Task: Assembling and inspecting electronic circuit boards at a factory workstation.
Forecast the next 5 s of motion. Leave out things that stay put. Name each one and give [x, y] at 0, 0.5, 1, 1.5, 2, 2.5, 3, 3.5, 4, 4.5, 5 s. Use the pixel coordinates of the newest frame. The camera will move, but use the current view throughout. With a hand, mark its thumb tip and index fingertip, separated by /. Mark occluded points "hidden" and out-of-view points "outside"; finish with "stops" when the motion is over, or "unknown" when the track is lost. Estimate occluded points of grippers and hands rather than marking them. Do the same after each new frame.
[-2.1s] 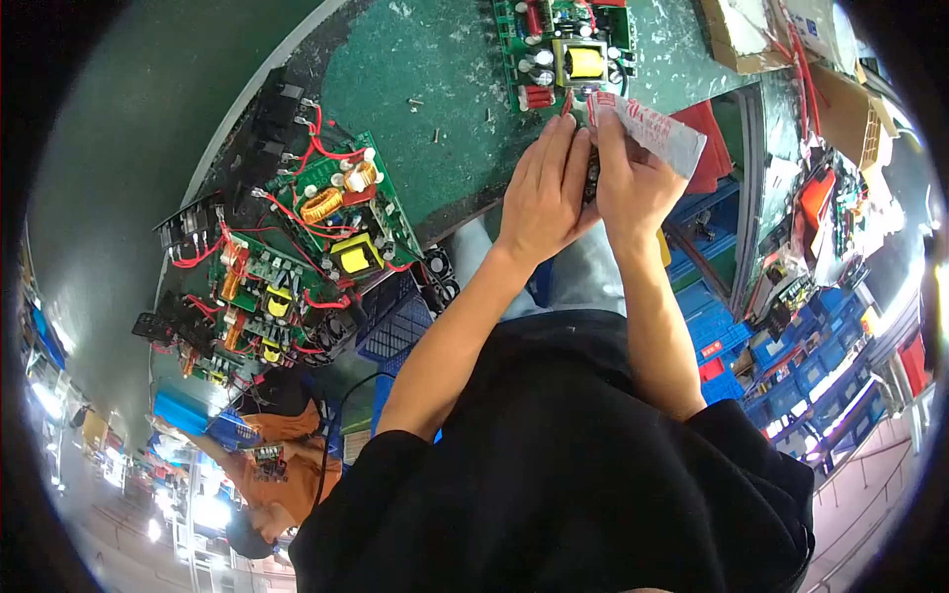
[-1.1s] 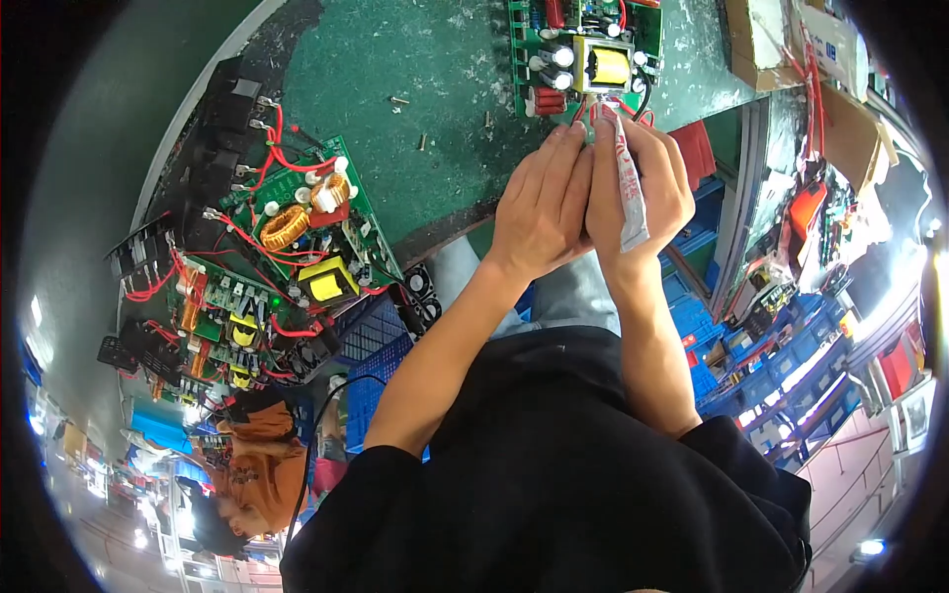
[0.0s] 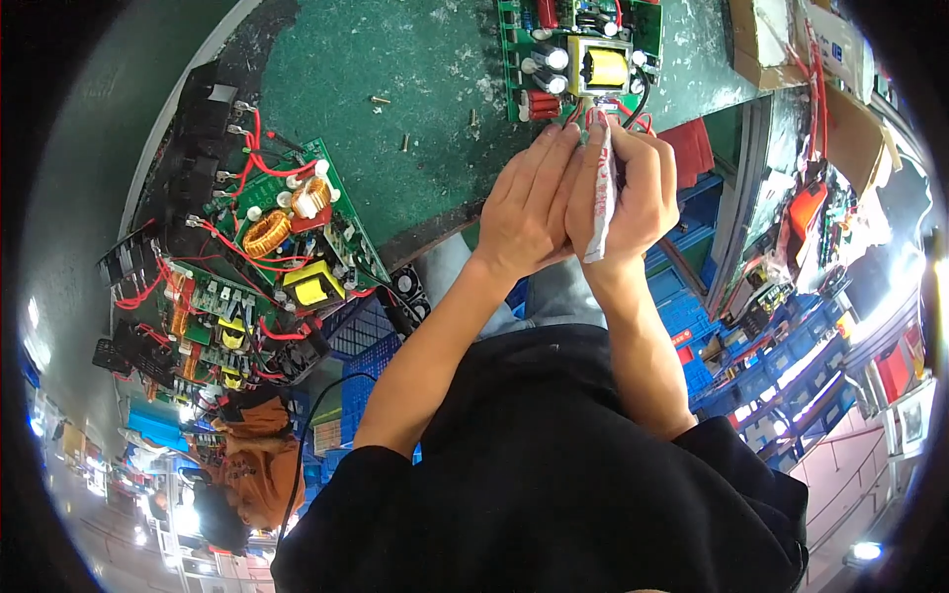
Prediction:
white glue tube with red print: [602, 193] [589, 188] [645, 219] [665, 209] [709, 66] [706, 58] stops
green circuit board with wired black end panels: [581, 42] [581, 45] [578, 40] [571, 32] [568, 22] [532, 23] [601, 56] [601, 56] [601, 56] [588, 51] [576, 47]
left hand: [592, 201]/[584, 145] [581, 197]/[583, 146] [593, 204]/[580, 141] [594, 208]/[578, 140] [548, 90]/[502, 67] [449, 62]/[427, 82] [493, 4]/[465, 32] unknown
right hand: [603, 133]/[614, 129] [591, 144]/[607, 125] [624, 145]/[635, 155] [624, 131]/[632, 139] [656, 48]/[643, 54] [586, 147]/[607, 87] outside unknown

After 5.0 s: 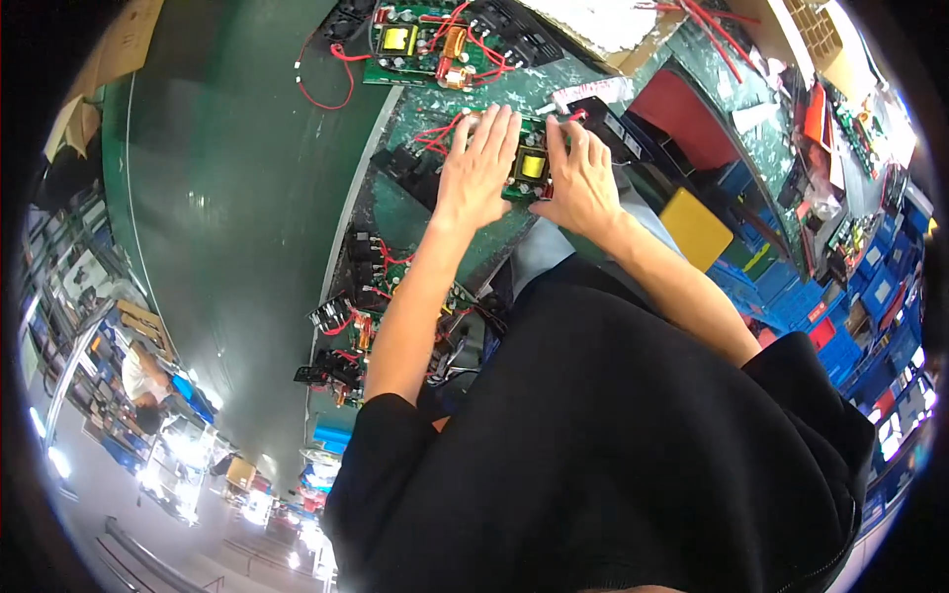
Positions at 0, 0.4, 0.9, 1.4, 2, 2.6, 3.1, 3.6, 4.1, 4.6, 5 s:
white glue tube with red print: [589, 93] [589, 93] [633, 119] [773, 116] hidden hidden hidden hidden hidden hidden hidden
green circuit board with wired black end panels: [501, 154] [513, 154] [512, 154] [522, 145] [521, 143] [521, 141] [523, 142] [517, 144] [508, 146] [521, 136] [515, 136]
left hand: [520, 197]/[519, 114] [513, 198]/[533, 121] [507, 201]/[527, 124] [522, 195]/[524, 111] [524, 191]/[514, 102] [526, 191]/[522, 104] [524, 191]/[525, 107] [506, 191]/[486, 110] [501, 174]/[488, 102] [499, 170]/[488, 131] [497, 175]/[488, 133]
right hand: [542, 205]/[557, 118] [650, 91]/[661, 89] [664, 128]/[658, 125] [748, 106]/[761, 113] [562, 184]/[550, 96] [546, 188]/[540, 93] [545, 182]/[539, 98] [547, 181]/[542, 98] [528, 171]/[523, 92] [580, 181]/[577, 131] [552, 166]/[545, 120]

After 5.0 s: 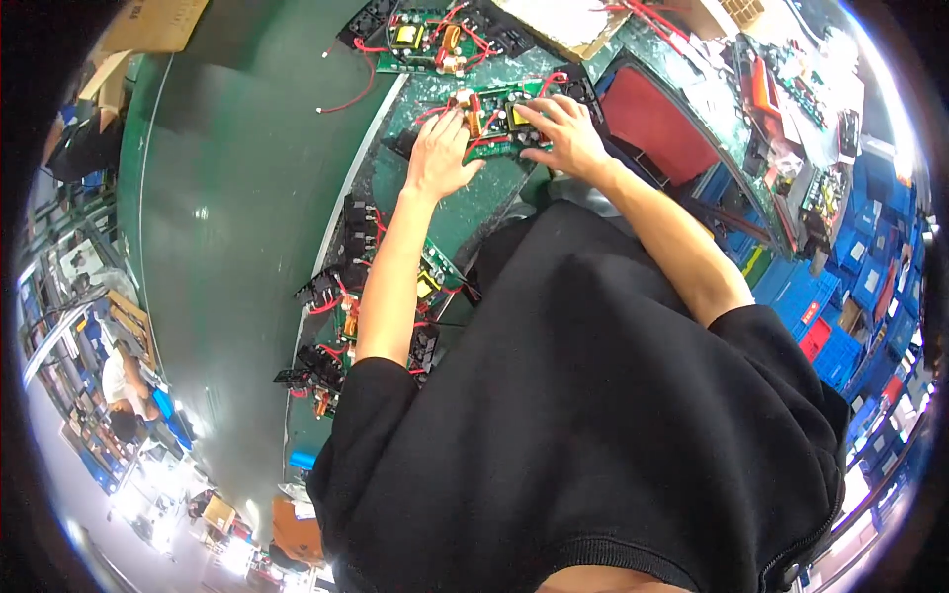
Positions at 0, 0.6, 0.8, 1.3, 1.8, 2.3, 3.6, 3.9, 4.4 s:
long red-handled brush: [657, 24] [657, 24] [657, 24] [645, 3] outside outside [546, 30] [555, 34] [559, 32]
left hand: [482, 162]/[473, 123] [482, 163]/[461, 133] [480, 156]/[463, 149] [476, 184]/[463, 181] [477, 151]/[466, 147] [488, 117]/[446, 116] [553, 115]/[465, 122] stops
right hand: [530, 150]/[521, 105] [625, 84]/[623, 79] [665, 53]/[668, 57] [661, 35]/[658, 36] outside outside [584, 21]/[579, 23] [588, 25]/[583, 27] [591, 26]/[582, 27]

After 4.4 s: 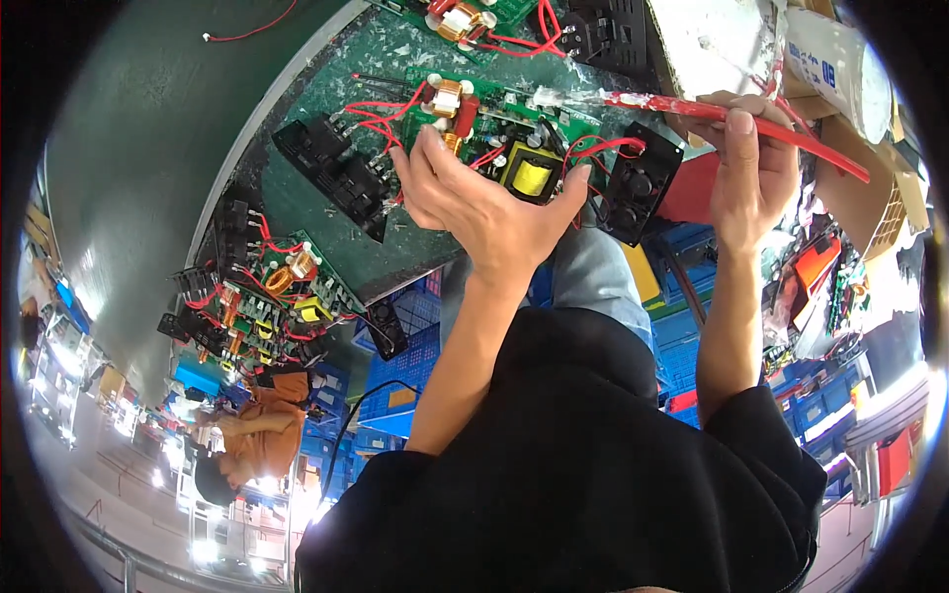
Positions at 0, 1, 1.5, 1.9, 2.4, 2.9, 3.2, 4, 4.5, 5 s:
green circuit board with wired black end panels: [492, 138] [493, 142] [494, 142] [484, 151] [484, 151] [479, 142] [508, 195] [203, 424] [222, 382] [215, 370]
long red-handled brush: [709, 113] [721, 127] [745, 139] [797, 81] [808, 114] stops
left hand: [578, 162]/[433, 123] [578, 162]/[432, 125] [575, 163]/[428, 125] [609, 217]/[570, 205] [568, 192]/[560, 193] [501, 159]/[514, 163] [487, 168]/[506, 155] [208, 401]/[204, 381] [223, 364]/[227, 355] [252, 403]/[253, 397]
right hand: [743, 114]/[727, 94] [760, 128]/[748, 106] [798, 152]/[794, 132] [799, 96]/[782, 73] [745, 110]/[731, 102] [601, 153]/[591, 151] [628, 196]/[611, 179] [227, 435]/[210, 418] [248, 386]/[247, 379] [262, 386]/[265, 387]

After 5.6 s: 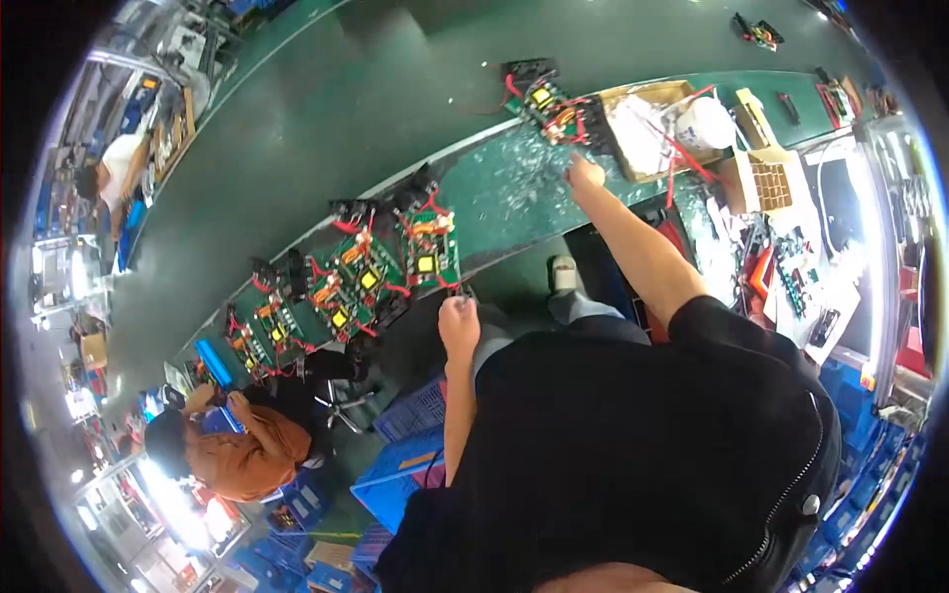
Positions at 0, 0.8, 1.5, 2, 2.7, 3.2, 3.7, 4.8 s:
green circuit board with wired black end panels: [550, 108] [546, 102] [533, 168] [533, 200] [544, 199] stops
left hand: [473, 300]/[466, 302] [480, 234]/[487, 240] [500, 132]/[522, 154] [503, 196]/[502, 183] [522, 224]/[519, 220] [525, 227]/[520, 221] [527, 227]/[520, 220] [497, 213]/[493, 211]
right hand: [573, 153]/[581, 165] [567, 111]/[594, 97] [549, 171]/[560, 137] [579, 203]/[610, 198] [538, 227]/[543, 201] [533, 229]/[538, 216] [540, 227]/[540, 218] [615, 208]/[632, 209]

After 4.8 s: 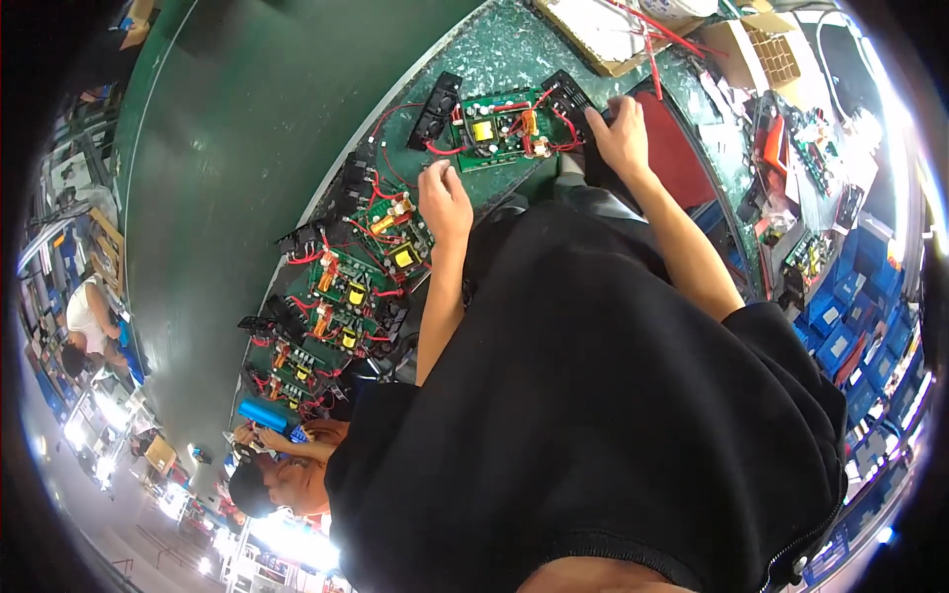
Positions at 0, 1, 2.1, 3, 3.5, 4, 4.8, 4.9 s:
green circuit board with wired black end panels: [503, 129] [503, 131] [449, 129] [488, 112] [495, 110] stops
left hand: [455, 164]/[449, 161] [452, 111]/[436, 116] [522, 179]/[520, 189] [532, 167]/[504, 176] [571, 148]/[554, 148] [539, 140]/[549, 140] [574, 121]/[577, 128] [569, 119]/[575, 128]
right hand: [593, 107]/[614, 102] [580, 114]/[584, 118] [395, 36]/[383, 24] [573, 140]/[567, 137] [578, 126]/[564, 138] [565, 126]/[564, 136] [565, 105]/[576, 120] [569, 104]/[578, 117]

